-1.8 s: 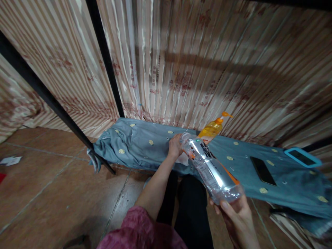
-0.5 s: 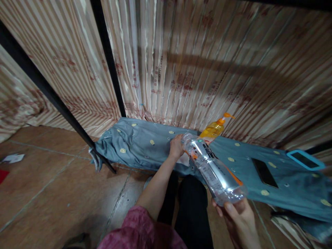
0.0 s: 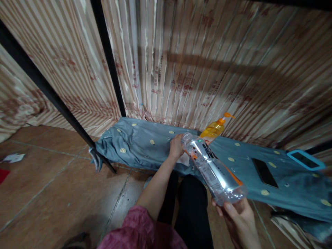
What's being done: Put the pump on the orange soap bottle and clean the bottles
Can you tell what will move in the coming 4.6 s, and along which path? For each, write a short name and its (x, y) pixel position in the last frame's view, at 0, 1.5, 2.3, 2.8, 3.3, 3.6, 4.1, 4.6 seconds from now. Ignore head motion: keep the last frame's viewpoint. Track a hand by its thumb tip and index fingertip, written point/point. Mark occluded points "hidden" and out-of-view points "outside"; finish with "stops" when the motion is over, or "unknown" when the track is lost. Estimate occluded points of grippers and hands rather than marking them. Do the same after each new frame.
right hand: (223, 198)/(226, 188) (224, 197)/(228, 184) (222, 197)/(228, 185) (222, 195)/(226, 184) stops

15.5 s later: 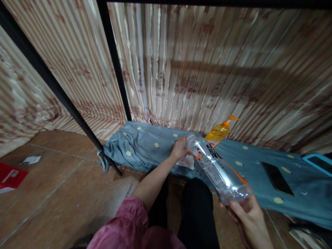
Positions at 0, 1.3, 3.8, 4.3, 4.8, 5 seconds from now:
large clear plastic bottle with silver and orange label: (218, 172) (218, 171) hidden hidden (225, 174) (223, 173)

